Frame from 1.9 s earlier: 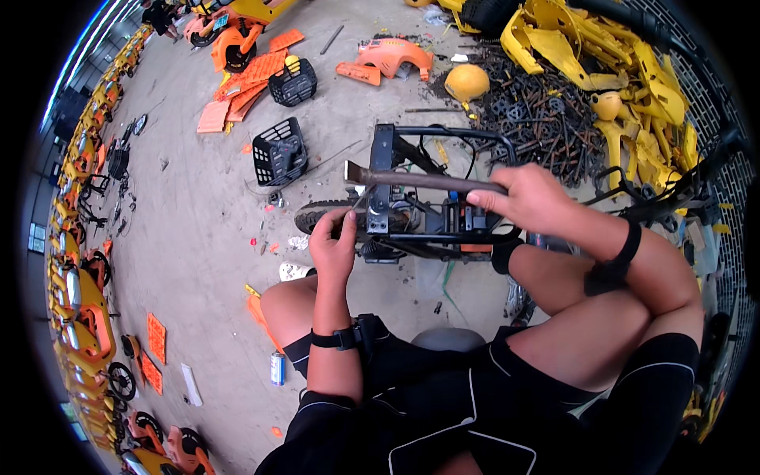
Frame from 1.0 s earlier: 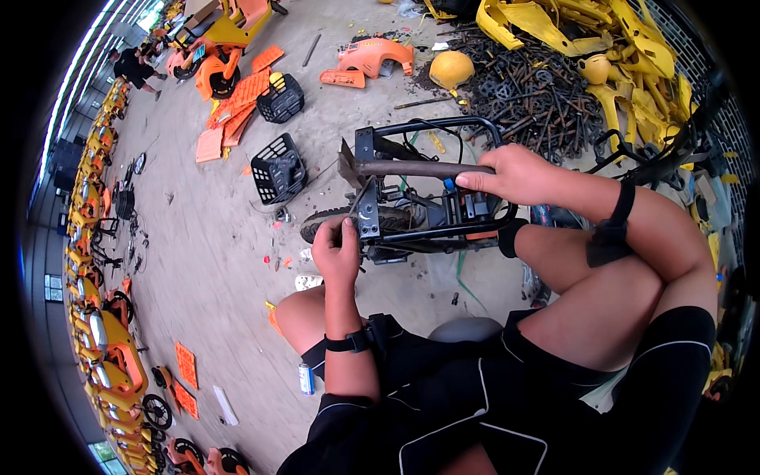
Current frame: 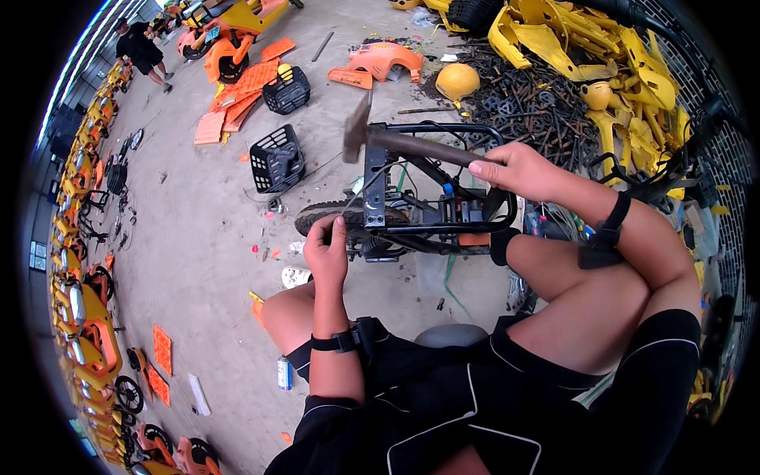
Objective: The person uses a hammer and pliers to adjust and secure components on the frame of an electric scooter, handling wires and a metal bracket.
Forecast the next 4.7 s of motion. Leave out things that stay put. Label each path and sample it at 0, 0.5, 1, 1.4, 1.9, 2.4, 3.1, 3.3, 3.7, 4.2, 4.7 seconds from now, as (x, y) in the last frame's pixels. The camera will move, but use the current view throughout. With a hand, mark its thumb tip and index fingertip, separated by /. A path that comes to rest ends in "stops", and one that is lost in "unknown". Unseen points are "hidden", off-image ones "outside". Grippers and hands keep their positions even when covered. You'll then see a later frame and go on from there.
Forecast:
hammer with dark handle: (413, 145) (401, 173) (421, 105) (418, 107) (411, 133) (435, 83) (417, 175) (418, 177) (412, 173) (459, 87) (434, 116)
left hand: (340, 220)/(340, 219) (348, 217)/(345, 215) (350, 216)/(347, 215) (353, 217)/(350, 215) (355, 216)/(354, 213) (356, 212)/(355, 209) (350, 218)/(348, 214) (347, 225)/(347, 221) (343, 254)/(350, 247) (335, 240)/(337, 225) (330, 219)/(335, 216)
right hand: (469, 167)/(496, 186) (458, 187)/(486, 196) (475, 146)/(498, 179) (478, 144)/(499, 165) (466, 166)/(484, 174) (481, 139)/(499, 165) (462, 195)/(483, 200) (465, 202)/(479, 201) (461, 194)/(470, 193) (486, 143)/(494, 144) (468, 152)/(484, 158)

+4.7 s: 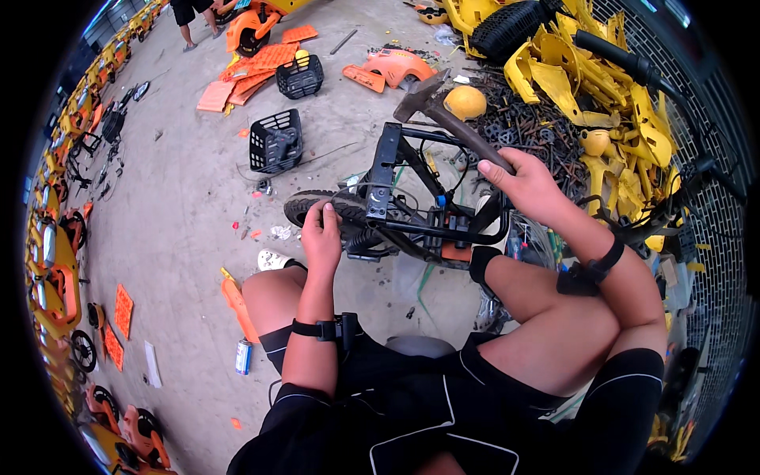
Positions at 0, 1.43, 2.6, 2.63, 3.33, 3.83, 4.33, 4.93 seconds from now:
hammer with dark handle: (456, 127) (429, 138) (422, 164) (423, 157) (428, 169) (432, 166) (431, 163) (427, 145)
thin black cable: (356, 185) (360, 181) (367, 190) (365, 190) (373, 192) (374, 190) (353, 192) (358, 186)
left hand: (330, 205)/(334, 203) (336, 202)/(337, 198) (355, 209)/(353, 200) (355, 210)/(352, 201) (363, 206)/(360, 208) (363, 207)/(359, 207) (327, 212)/(325, 213) (332, 210)/(330, 213)
right hand: (480, 165)/(491, 175) (460, 172)/(475, 182) (452, 185)/(469, 191) (453, 183)/(470, 188) (459, 185)/(474, 190) (457, 191)/(476, 199) (455, 188)/(471, 195) (455, 173)/(473, 180)

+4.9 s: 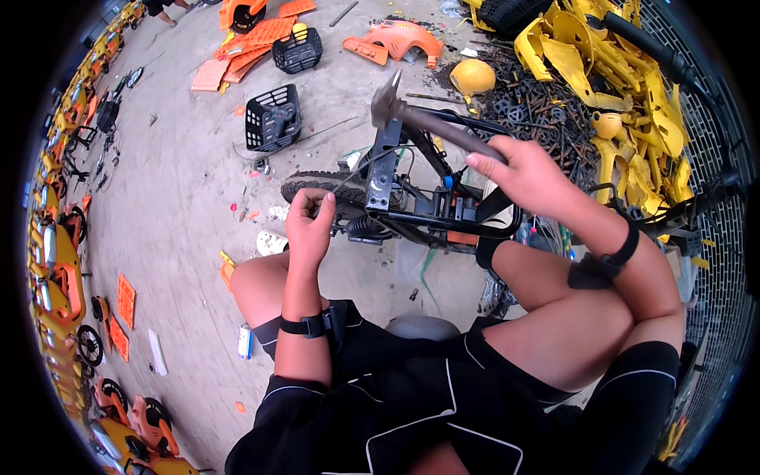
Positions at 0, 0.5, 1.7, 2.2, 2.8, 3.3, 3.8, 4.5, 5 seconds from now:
hammer with dark handle: (437, 127) (423, 139) (436, 141) (426, 151) (432, 151) (435, 149) (440, 147) (496, 98) (460, 123)
thin black cable: (359, 170) (366, 171) (362, 178) (354, 171) (360, 168) (369, 165) (371, 163) (382, 166) (383, 164)
left hand: (331, 196)/(329, 199) (344, 195)/(340, 199) (349, 194)/(344, 194) (328, 191)/(324, 186) (343, 186)/(338, 184) (350, 181)/(346, 177) (354, 181)/(347, 180) (366, 189)/(360, 190) (364, 189)/(357, 190)
right hand: (469, 160)/(487, 167) (462, 178)/(479, 180) (465, 172)/(491, 176) (456, 180)/(482, 187) (463, 182)/(487, 189) (463, 184)/(484, 193) (472, 181)/(489, 185) (495, 156)/(503, 164) (481, 169)/(491, 169)

